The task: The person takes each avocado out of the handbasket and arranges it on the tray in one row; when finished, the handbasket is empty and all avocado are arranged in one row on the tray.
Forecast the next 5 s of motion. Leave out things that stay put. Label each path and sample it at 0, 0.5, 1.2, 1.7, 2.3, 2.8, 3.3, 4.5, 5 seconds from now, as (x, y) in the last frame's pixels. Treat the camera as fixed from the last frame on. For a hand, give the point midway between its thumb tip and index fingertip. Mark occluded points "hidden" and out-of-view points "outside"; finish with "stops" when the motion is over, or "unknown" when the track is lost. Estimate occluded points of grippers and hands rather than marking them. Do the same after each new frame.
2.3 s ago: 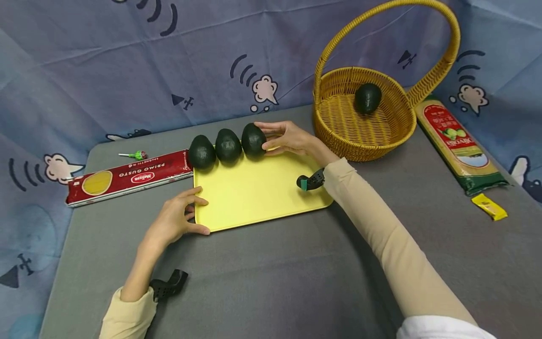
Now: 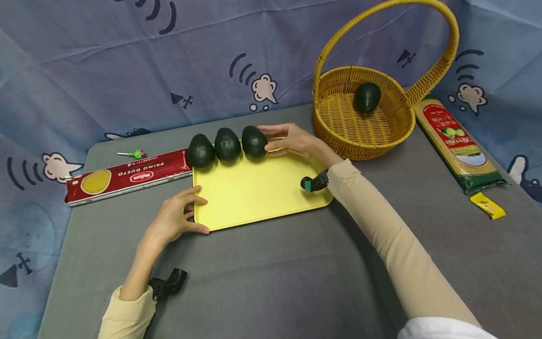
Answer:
right hand: (272, 138) (270, 137) (275, 138) (269, 139) (272, 136) (277, 135) (289, 134) (384, 91) (378, 86)

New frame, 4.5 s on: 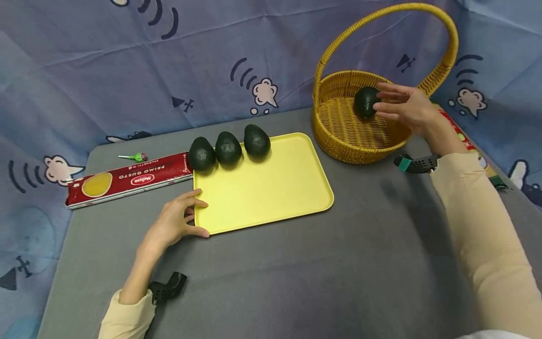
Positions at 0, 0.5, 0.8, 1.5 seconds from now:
dark green avocado: (367, 102) (364, 101) (351, 95) (349, 96)
right hand: (384, 95) (378, 90) (372, 87) (370, 86)

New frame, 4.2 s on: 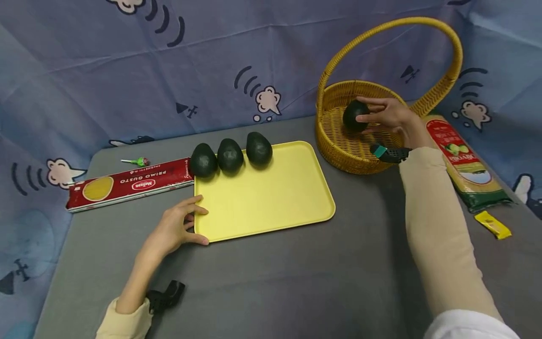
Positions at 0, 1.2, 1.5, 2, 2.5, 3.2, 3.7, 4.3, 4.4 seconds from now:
dark green avocado: (356, 116) (348, 125) (337, 128) (305, 144) (290, 154) (289, 153) (287, 147) (282, 146) (283, 146)
right hand: (365, 108) (361, 122) (354, 125) (320, 141) (299, 148) (298, 148) (300, 144) stops

